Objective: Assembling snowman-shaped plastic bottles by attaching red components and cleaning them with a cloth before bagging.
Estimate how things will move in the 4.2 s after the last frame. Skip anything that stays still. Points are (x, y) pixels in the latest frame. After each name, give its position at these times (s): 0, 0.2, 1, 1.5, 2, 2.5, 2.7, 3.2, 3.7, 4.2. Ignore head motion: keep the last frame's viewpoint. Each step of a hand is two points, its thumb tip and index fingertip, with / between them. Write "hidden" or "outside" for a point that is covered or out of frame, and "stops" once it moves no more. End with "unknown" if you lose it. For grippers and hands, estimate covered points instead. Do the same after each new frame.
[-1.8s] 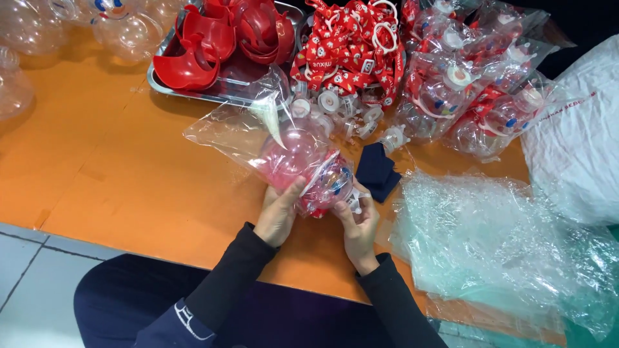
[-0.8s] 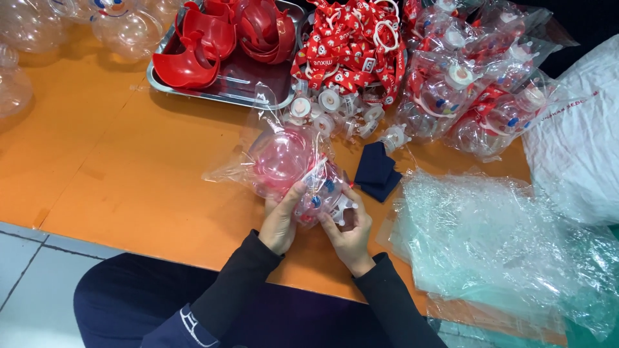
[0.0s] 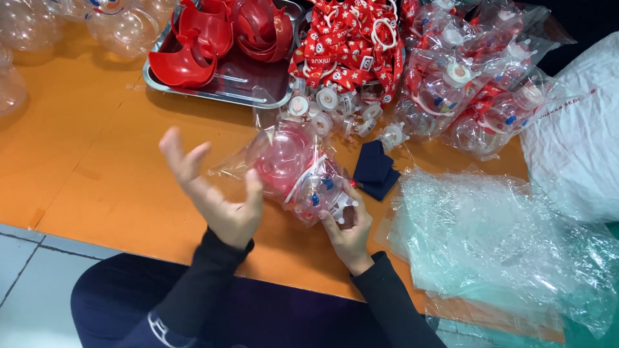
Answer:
snowman bottle in clear plastic bag: (296, 172) (301, 178) (294, 168) (311, 173) (317, 175) (315, 171) (312, 174) (303, 180) (306, 174) (310, 169)
left hand: (257, 168)/(206, 145) (335, 167)/(337, 142) (370, 193)/(368, 187) (303, 204)/(297, 128) (304, 201)/(318, 149) (274, 173)/(237, 96) (265, 153)/(272, 132) (275, 176)/(276, 141) (273, 186)/(285, 146) (250, 136)/(254, 110)
right hand: (321, 212)/(344, 182) (319, 211)/(343, 179) (333, 203)/(347, 201) (346, 194)/(357, 174) (348, 191)/(350, 180) (356, 190)/(361, 172) (355, 190)/(362, 172) (343, 197)/(353, 174) (342, 180)/(342, 150) (328, 191)/(325, 137)

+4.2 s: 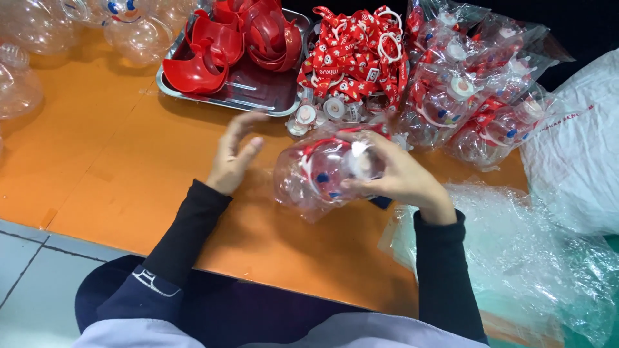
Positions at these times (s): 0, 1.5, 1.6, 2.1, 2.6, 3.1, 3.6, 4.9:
snowman bottle in clear plastic bag: (319, 172) (312, 172) stops
left hand: (261, 139)/(265, 114) (299, 102)/(323, 95) (295, 101)/(320, 94) (266, 101)/(301, 82) (307, 213)/(303, 135) (306, 211)/(296, 138) (311, 209)/(299, 129) (309, 204)/(295, 120)
right hand: (336, 193)/(334, 142) (281, 103)/(301, 122) (273, 96)/(296, 117) (291, 106)/(304, 131) (310, 94)/(316, 128) (267, 114)/(284, 139) (288, 103)/(306, 142) (387, 162)/(379, 165)

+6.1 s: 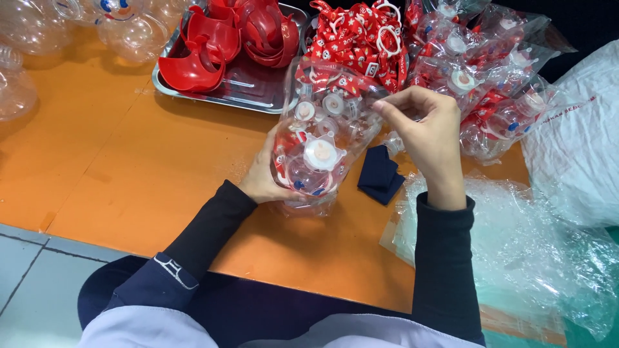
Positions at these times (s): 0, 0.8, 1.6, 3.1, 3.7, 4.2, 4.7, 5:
snowman bottle in clear plastic bag: (309, 169) (302, 164) (305, 165) (298, 147) (355, 151) (352, 151) (322, 169) (311, 175)
left hand: (310, 198)/(291, 116) (299, 187)/(283, 113) (291, 172)/(290, 125) (292, 161)/(294, 136) (294, 191)/(295, 175) (284, 177)/(286, 170) (285, 190)/(290, 124) (296, 198)/(300, 152)
right hand: (374, 104)/(377, 103) (312, 182)/(325, 139) (307, 184)/(319, 153) (373, 169)/(365, 149) (370, 167)/(377, 145) (364, 169)/(375, 144) (330, 192)/(346, 160) (315, 206)/(341, 156)

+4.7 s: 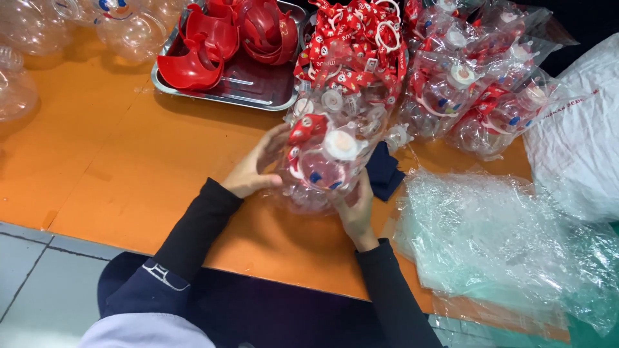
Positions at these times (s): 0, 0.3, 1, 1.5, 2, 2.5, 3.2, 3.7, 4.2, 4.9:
snowman bottle in clear plastic bag: (321, 166) (310, 173) (308, 176) (309, 175) (308, 174) (311, 166) (309, 157) (309, 154) (310, 152) (310, 148)
left hand: (284, 187)/(288, 121) (296, 196)/(299, 149) (295, 196)/(296, 105) (307, 168)/(304, 104) (284, 119)/(271, 89) (272, 104)/(270, 97) (259, 103)/(266, 87) (251, 101)/(265, 99) (251, 100)/(261, 99) (286, 110)/(268, 101)
right hand: (329, 189)/(344, 158) (314, 204)/(340, 153) (341, 175)/(351, 106) (347, 155)/(350, 133) (371, 130)/(365, 104) (381, 116)/(379, 116) (386, 115)/(385, 106) (394, 116)/(391, 109) (396, 116)/(391, 123) (374, 116)/(373, 120)

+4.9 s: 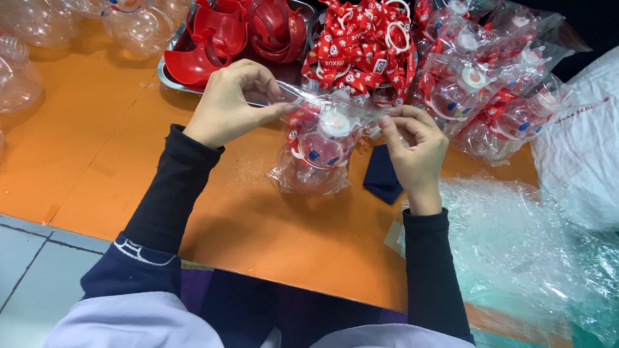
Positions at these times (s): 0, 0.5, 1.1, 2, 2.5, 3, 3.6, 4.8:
snowman bottle in clear plastic bag: (317, 149) (317, 151) (315, 148) (316, 156) (317, 161) (315, 158) (318, 158) (325, 143)
left hand: (294, 110)/(276, 99) (267, 96)/(270, 66) (265, 83)/(270, 83) (280, 86)/(295, 97) (289, 110)/(307, 93) (285, 101)/(301, 106) (281, 99)/(298, 110) (301, 166)/(299, 126)
right hand: (384, 118)/(382, 122) (374, 119)/(385, 97) (371, 115)/(369, 111) (374, 126)/(374, 117) (362, 135)/(363, 105) (336, 115)/(339, 106) (372, 131)/(368, 128) (331, 173)/(350, 145)

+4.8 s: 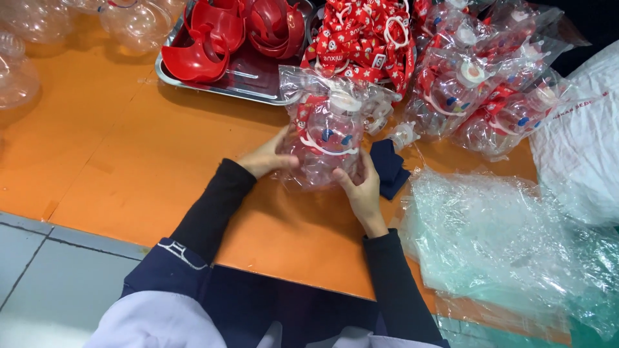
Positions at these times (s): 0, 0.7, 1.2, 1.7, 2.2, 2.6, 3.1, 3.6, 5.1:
snowman bottle in clear plastic bag: (325, 138) (330, 143) (331, 141) (345, 148) (449, 103) (542, 112) (525, 143) (506, 162) (508, 171)
folded navy cloth: (389, 168) (389, 168) (389, 168) (389, 168) (389, 168) (389, 168) (389, 168) (389, 168) (414, 177)
left hand: (301, 162)/(299, 122) (315, 192)/(311, 127) (326, 195)/(322, 134) (328, 192)/(307, 138) (358, 145)/(349, 104) (382, 162)/(375, 127) (376, 177)/(369, 144) (411, 226)/(422, 188) (397, 197)/(399, 167)
right hand: (330, 168)/(350, 140) (343, 172)/(356, 142) (344, 178)/(382, 139) (307, 165)/(368, 131) (387, 130)/(476, 104) (494, 119)/(584, 127) (486, 152)/(557, 153) (468, 167)/(542, 174) (464, 183)/(526, 184)

